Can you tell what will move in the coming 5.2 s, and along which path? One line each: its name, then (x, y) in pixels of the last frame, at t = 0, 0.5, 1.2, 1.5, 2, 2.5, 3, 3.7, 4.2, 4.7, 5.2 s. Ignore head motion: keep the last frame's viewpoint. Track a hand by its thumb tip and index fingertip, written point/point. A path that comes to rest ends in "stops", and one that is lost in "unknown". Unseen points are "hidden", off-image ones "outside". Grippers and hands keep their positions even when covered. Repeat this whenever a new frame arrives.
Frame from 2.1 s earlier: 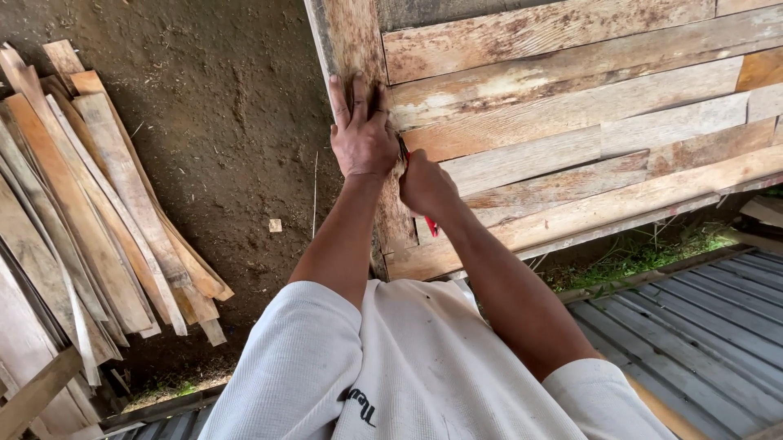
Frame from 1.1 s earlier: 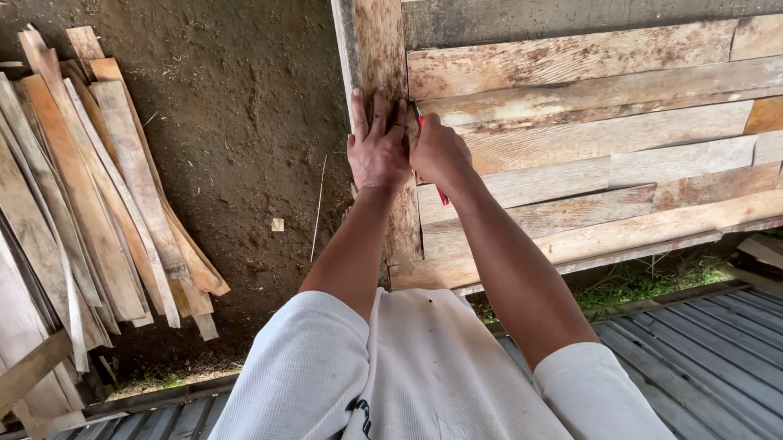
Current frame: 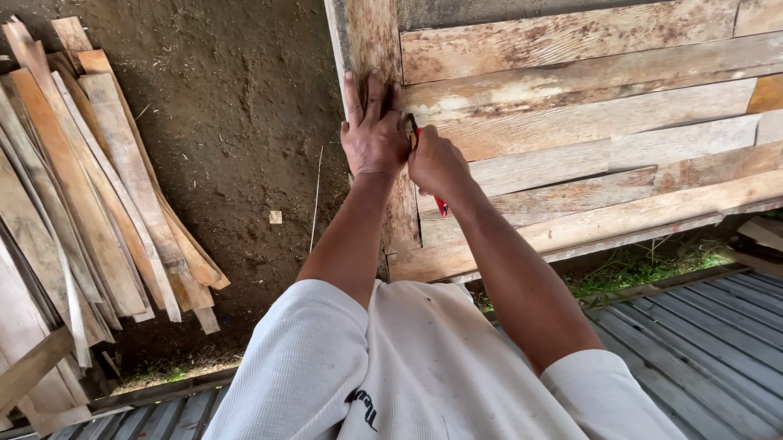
red utility knife: (427, 166) (428, 189) (425, 138) (425, 136) (424, 145) (425, 163) (426, 172) (424, 189) (423, 146) (422, 140) (424, 139)
left hand: (405, 115)/(400, 83) (400, 119)/(402, 84) (406, 122)/(400, 86) (405, 126)/(400, 84) (412, 128)/(401, 85) (416, 122)/(400, 84) (404, 119)/(401, 84) (395, 118)/(401, 86) (407, 119)/(400, 87) (409, 116)/(399, 84) (415, 128)/(398, 83)
right hand: (414, 149)/(419, 151) (420, 179)/(424, 177) (413, 121)/(423, 119) (415, 124)/(421, 121) (412, 127)/(419, 129) (414, 149)/(416, 148) (420, 160)/(421, 153) (421, 182)/(420, 174) (411, 125)/(421, 127) (410, 117)/(420, 118) (410, 116)/(416, 120)

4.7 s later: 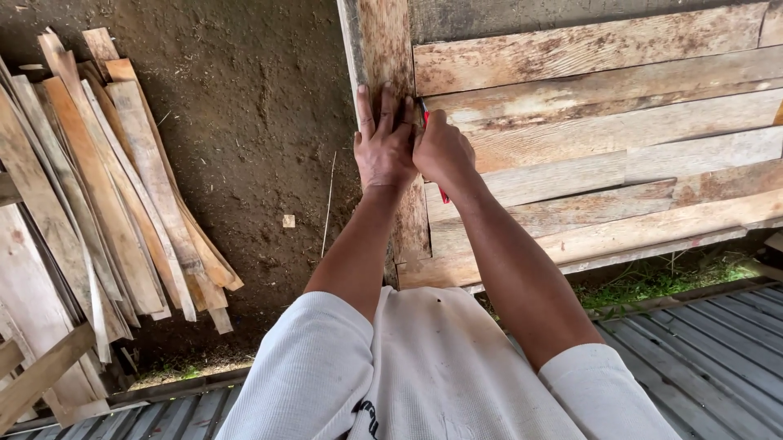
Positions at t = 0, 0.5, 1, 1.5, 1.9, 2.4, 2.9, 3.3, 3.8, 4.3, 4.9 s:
red utility knife: (433, 152) (435, 152) (439, 170) (438, 182) (442, 177) (435, 182) (437, 193) (434, 196) (468, 164) (475, 162) (484, 164)
left hand: (421, 127)/(412, 97) (426, 139)/(410, 95) (416, 128)/(414, 99) (419, 130)/(416, 99) (417, 130)/(415, 99) (412, 128)/(414, 96) (411, 134)/(413, 100) (411, 129)/(413, 99) (412, 132)/(405, 98) (430, 109)/(420, 104) (428, 103)/(438, 130)
right hand: (421, 130)/(431, 130) (421, 129)/(427, 132) (422, 158)/(428, 153) (432, 172)/(433, 157) (431, 166)/(436, 165) (426, 180)/(436, 162) (427, 189)/(434, 169) (425, 191)/(433, 177) (457, 149)/(465, 148) (469, 139)/(476, 146) (474, 144)/(485, 147)

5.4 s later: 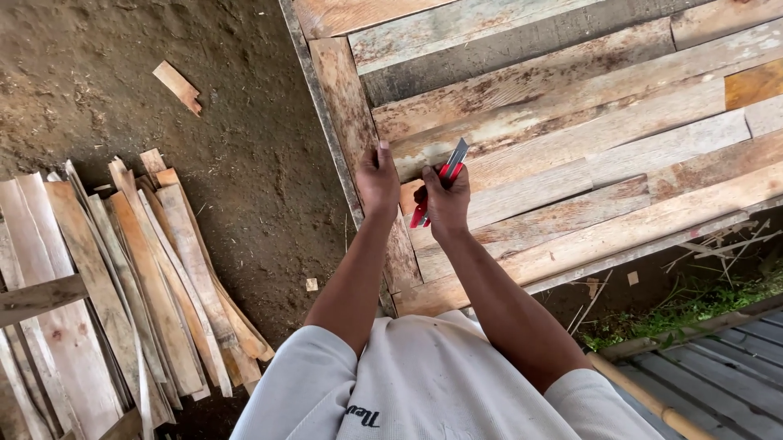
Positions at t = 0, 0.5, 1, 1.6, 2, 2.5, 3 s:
red utility knife: (439, 183) (435, 187) (436, 189) (430, 169) (426, 166) (438, 226) (471, 252)
left hand: (383, 143)/(394, 162) (358, 139)/(365, 159) (335, 158)/(340, 179) (403, 177)/(396, 158) (402, 182)/(391, 159) (410, 184)/(420, 191) (444, 212)/(461, 235)
right hand: (427, 168)/(437, 171) (418, 172)/(429, 174) (424, 179)/(432, 179) (413, 172)/(420, 146) (413, 175)/(418, 146) (416, 222)/(422, 203) (458, 256)/(460, 237)

